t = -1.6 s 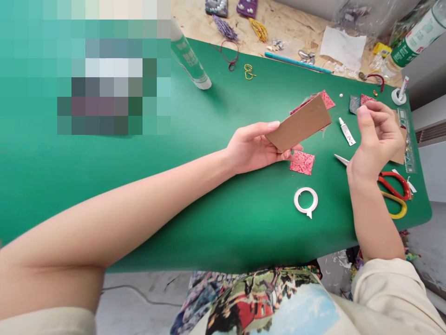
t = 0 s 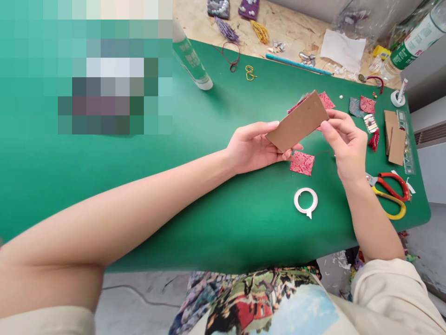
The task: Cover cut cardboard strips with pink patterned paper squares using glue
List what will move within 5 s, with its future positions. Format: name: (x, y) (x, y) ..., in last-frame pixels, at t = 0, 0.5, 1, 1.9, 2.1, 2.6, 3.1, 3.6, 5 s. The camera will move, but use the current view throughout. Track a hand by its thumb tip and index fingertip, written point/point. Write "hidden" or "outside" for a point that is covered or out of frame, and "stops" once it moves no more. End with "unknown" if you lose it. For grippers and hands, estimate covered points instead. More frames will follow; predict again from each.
cardboard strip with pink patterned end: (298, 122) (296, 119) (295, 119) (288, 100) (274, 105) (293, 112) (282, 102) (289, 110) (297, 123)
pink patterned paper square: (302, 163) (302, 163) (302, 163) (302, 163) (302, 163) (302, 163) (300, 166) (292, 151) (294, 145)
left hand: (280, 119)/(296, 131) (276, 116)/(292, 129) (277, 116)/(293, 131) (287, 118)/(291, 125) (294, 132)/(286, 130) (295, 136)/(290, 138) (286, 127)/(282, 126) (300, 137)/(291, 134) (300, 147)/(294, 141)
right hand: (321, 124)/(317, 126) (340, 113)/(331, 128) (308, 133)/(307, 133) (313, 130)/(314, 118) (295, 143)/(295, 136) (296, 143)/(301, 145) (307, 162)/(306, 163) (295, 150)/(304, 143) unknown

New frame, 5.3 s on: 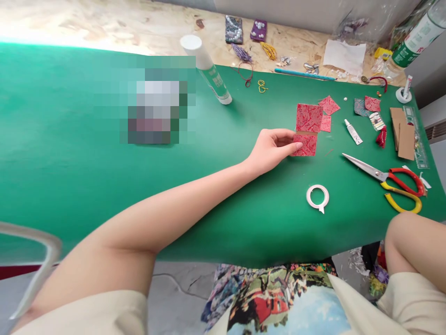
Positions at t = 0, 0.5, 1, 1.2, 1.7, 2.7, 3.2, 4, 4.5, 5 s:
cardboard strip with pink patterned end: (307, 128) (311, 128) (308, 126) (307, 123) (303, 124) (300, 122) (300, 121) (300, 121) (303, 125) (304, 126)
left hand: (312, 147)/(306, 142) (310, 148)/(306, 142) (308, 145)/(304, 141) (309, 143)/(303, 140) (311, 141)/(300, 141) (309, 137)/(297, 139) (309, 137)/(297, 138) (307, 136)/(297, 139) (311, 142)/(299, 141) (312, 141)/(301, 143)

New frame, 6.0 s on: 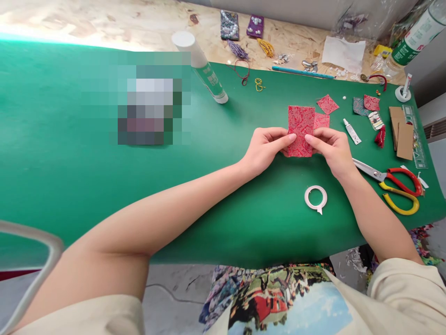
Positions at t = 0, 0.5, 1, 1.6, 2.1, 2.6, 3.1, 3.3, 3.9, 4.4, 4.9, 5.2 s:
right hand: (300, 137)/(308, 143) (300, 137)/(309, 142) (300, 136)/(309, 144) (299, 137)/(308, 142) (299, 139)/(307, 145) (299, 138)/(308, 144) (305, 130)/(309, 145) (305, 130)/(309, 145) (306, 129)/(310, 145) (306, 130)/(308, 145) (304, 134)/(309, 145) (298, 139)/(308, 143)

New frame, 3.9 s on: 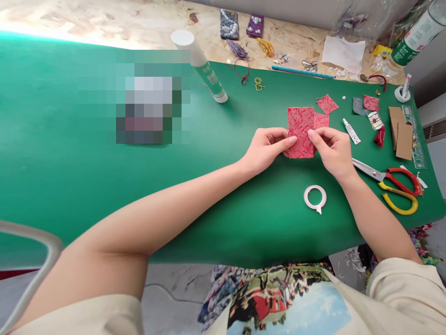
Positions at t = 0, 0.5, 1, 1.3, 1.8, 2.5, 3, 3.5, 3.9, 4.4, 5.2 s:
cardboard strip with pink patterned end: (301, 128) (300, 128) (300, 128) (300, 128) (298, 133) (296, 137) (299, 138) (297, 140) stops
pink patterned paper square: (301, 146) (300, 146) (300, 146) (300, 147) (300, 153) (299, 156) (302, 157) (300, 159) (302, 161) (302, 171) (302, 171)
left hand: (307, 139)/(296, 148) (307, 139)/(295, 147) (306, 140)/(295, 147) (307, 139)/(295, 147) (302, 138)/(289, 123) (299, 133)/(289, 127) (296, 139)/(295, 128) (300, 143)/(292, 131) (296, 137)/(292, 132) stops
right hand: (306, 129)/(309, 145) (305, 130)/(307, 145) (303, 134)/(309, 145) (298, 139)/(308, 142) (298, 147)/(303, 143) (298, 151)/(300, 146) (299, 152)/(304, 148) (295, 154)/(300, 149) (296, 157)/(302, 152) (310, 142)/(307, 141) (308, 138)/(303, 140)

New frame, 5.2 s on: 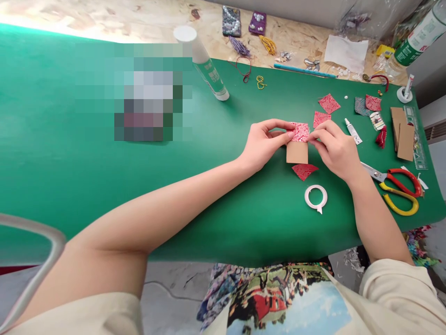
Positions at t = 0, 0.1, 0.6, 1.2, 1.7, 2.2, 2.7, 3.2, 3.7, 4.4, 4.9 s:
small white glue tube: (353, 131) (353, 131) (353, 131) (353, 131) (353, 131) (353, 131) (351, 128) (347, 123) (333, 127) (330, 130) (327, 133)
left hand: (299, 136)/(295, 130) (298, 136)/(295, 130) (300, 136)/(296, 131) (299, 136)/(294, 131) (304, 145)/(295, 131) (303, 140)/(296, 134) stops
right hand: (310, 138)/(305, 139) (311, 137)/(306, 139) (310, 139)/(305, 141) (310, 139)/(309, 142) (308, 138)/(311, 141) (308, 140)/(311, 141) (347, 128)/(354, 127) (342, 123)/(341, 120) (330, 122)/(329, 132) (321, 127)/(322, 129) (318, 131)/(319, 133)

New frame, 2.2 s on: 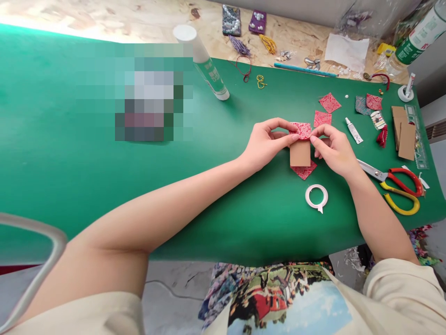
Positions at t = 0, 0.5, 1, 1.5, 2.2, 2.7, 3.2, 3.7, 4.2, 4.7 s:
small white glue tube: (354, 131) (352, 127) (348, 122) (334, 126) (331, 129) (328, 132) (326, 136) (321, 136) (338, 130) (353, 132)
right hand: (308, 139)/(311, 141) (348, 128)/(354, 126) (342, 123)/(342, 119) (331, 121)/(330, 131) (322, 127)/(323, 128) (319, 131)/(320, 133) (318, 136)/(320, 131) (320, 134)/(319, 139) (332, 130)/(333, 129) (343, 130)/(352, 130)

